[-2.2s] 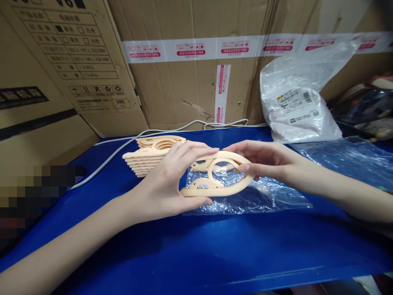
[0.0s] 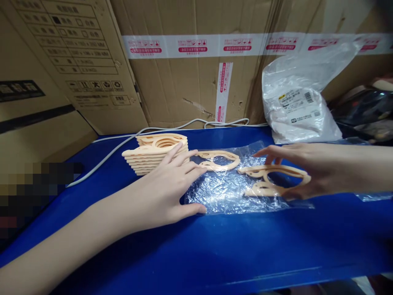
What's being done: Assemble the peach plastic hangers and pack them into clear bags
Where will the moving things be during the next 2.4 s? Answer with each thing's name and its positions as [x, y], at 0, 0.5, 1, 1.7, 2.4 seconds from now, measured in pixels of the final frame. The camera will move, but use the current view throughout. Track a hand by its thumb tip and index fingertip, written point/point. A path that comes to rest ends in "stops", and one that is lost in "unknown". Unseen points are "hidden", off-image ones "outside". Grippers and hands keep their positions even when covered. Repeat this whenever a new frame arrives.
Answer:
peach folding hanger: [257, 172] [256, 187] [234, 188] [222, 186] [221, 185]
left hand: [208, 210]/[211, 174] [216, 212]/[212, 168] [213, 202]/[211, 167] [215, 202]/[212, 165] [155, 150]/[159, 128]

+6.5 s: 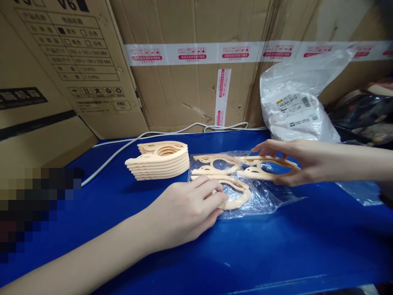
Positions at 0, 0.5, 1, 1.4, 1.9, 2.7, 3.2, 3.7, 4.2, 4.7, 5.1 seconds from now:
clear plastic bag: [243, 185] [243, 186] [243, 185] [241, 184] [241, 185] [244, 184] [241, 185] [237, 179] [235, 175] [234, 175] [242, 177]
peach folding hanger: [222, 192] [222, 192] [222, 192] [222, 192] [222, 192] [222, 192] [222, 192] [219, 192] [218, 188] [216, 187] [216, 185]
peach folding hanger: [254, 166] [240, 168] [222, 164] [216, 163] [215, 162] [216, 162] [216, 162] [216, 163] [215, 161] [214, 161] [215, 157]
peach folding hanger: [158, 152] [158, 152] [158, 152] [158, 152] [158, 152] [158, 152] [158, 152] [161, 151] [163, 147] [164, 139] [210, 183]
left hand: [222, 206]/[225, 203] [222, 208]/[226, 203] [224, 213]/[232, 203] [223, 215]/[238, 202] [223, 215]/[238, 203] [220, 207]/[231, 197] [178, 159]/[172, 134] [175, 163]/[167, 146] [178, 158]/[168, 137] [179, 152]/[165, 127] [219, 210]/[204, 165]

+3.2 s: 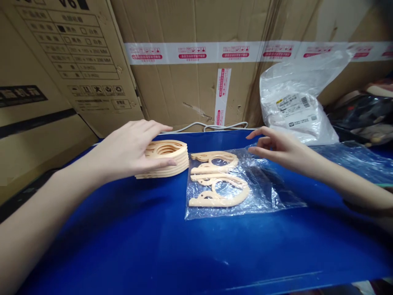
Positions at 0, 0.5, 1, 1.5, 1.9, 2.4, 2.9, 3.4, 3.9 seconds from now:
clear plastic bag: [239, 184] [235, 177] [234, 174] [233, 174] [240, 175] stops
peach folding hanger: [214, 161] [214, 161] [214, 160] [213, 159] [214, 155] [205, 158] [206, 158] [206, 157] [213, 158]
peach folding hanger: [161, 150] [160, 150] [162, 146] [163, 137] [207, 180] [216, 209] [217, 207] [216, 207] [210, 183]
left hand: [177, 157]/[172, 132] [174, 161]/[167, 144] [177, 156]/[167, 136] [178, 150]/[164, 125] [217, 207]/[202, 164] [235, 248]/[213, 193] [234, 246]/[213, 192] [233, 247]/[214, 191] [224, 211]/[205, 164]
right hand: [247, 151]/[245, 145] [231, 218]/[213, 200] [228, 208]/[211, 185] [227, 225]/[206, 181] [228, 165]/[218, 157] [198, 171]/[193, 148] [197, 169]/[192, 148] [196, 169]/[190, 148] [210, 152]/[204, 147]

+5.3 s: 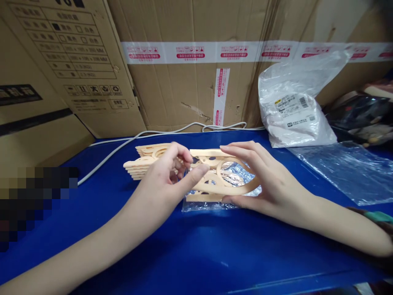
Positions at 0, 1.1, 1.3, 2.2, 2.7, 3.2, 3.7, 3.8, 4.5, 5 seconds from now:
peach folding hanger: [222, 175] [291, 149] [280, 162] [250, 180] [237, 183] [223, 185] [217, 185] stops
left hand: [209, 165]/[195, 163] [193, 187]/[176, 198] [191, 198]/[179, 204] [193, 197]/[178, 207] [192, 201]/[176, 210] [192, 199]/[177, 208] [191, 202]/[179, 208] [191, 202]/[179, 207] [191, 198]/[183, 205] [178, 164]/[166, 153]
right hand: [225, 199]/[220, 151] [289, 158]/[273, 131] [282, 169]/[264, 146] [261, 194]/[240, 162] [261, 190]/[238, 158] [253, 188]/[231, 160] [243, 190]/[227, 159] [243, 190]/[226, 159] [246, 194]/[226, 161] [250, 192]/[229, 162]

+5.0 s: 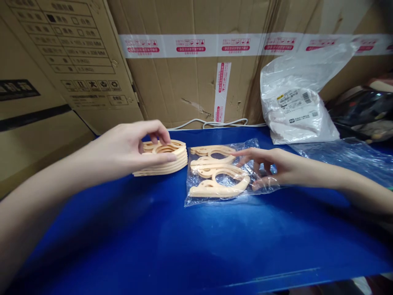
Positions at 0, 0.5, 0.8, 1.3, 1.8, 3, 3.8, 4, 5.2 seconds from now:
peach folding hanger: [160, 151] [158, 150] [159, 148] [226, 178] [264, 144] [232, 164] [219, 165] stops
left hand: [178, 158]/[166, 148] [151, 154]/[156, 133] [155, 155]/[156, 134] [218, 198]/[224, 147] [215, 187]/[215, 152] [209, 182]/[210, 158] [202, 175]/[208, 162] [202, 174]/[209, 161] [210, 177]/[215, 156]
right hand: [252, 187]/[230, 158] [258, 163]/[245, 145] [258, 157]/[247, 143] [244, 211]/[224, 157] [267, 162]/[259, 119] [255, 178]/[239, 146] [248, 166]/[238, 146] [246, 167]/[236, 147] [246, 167]/[240, 155]

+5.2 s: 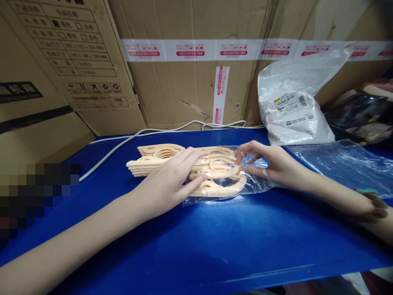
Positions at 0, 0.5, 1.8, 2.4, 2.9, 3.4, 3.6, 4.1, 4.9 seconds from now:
clear plastic bag: [232, 175] [241, 173] [217, 170] [211, 147] [202, 138] stops
left hand: [207, 177]/[212, 157] [253, 202]/[251, 175] [243, 201]/[239, 205] [234, 192]/[230, 176] [233, 191]/[229, 178] [232, 190]/[228, 177] [232, 191]/[228, 176] [231, 190]/[227, 173] [231, 193]/[227, 173]
right hand: [242, 168]/[236, 156] [250, 147]/[247, 137] [222, 172]/[211, 158] [211, 153]/[209, 138] [201, 144]/[202, 122] [198, 145]/[200, 126] [199, 145]/[199, 126] [199, 144]/[197, 121] [249, 143]/[244, 136]

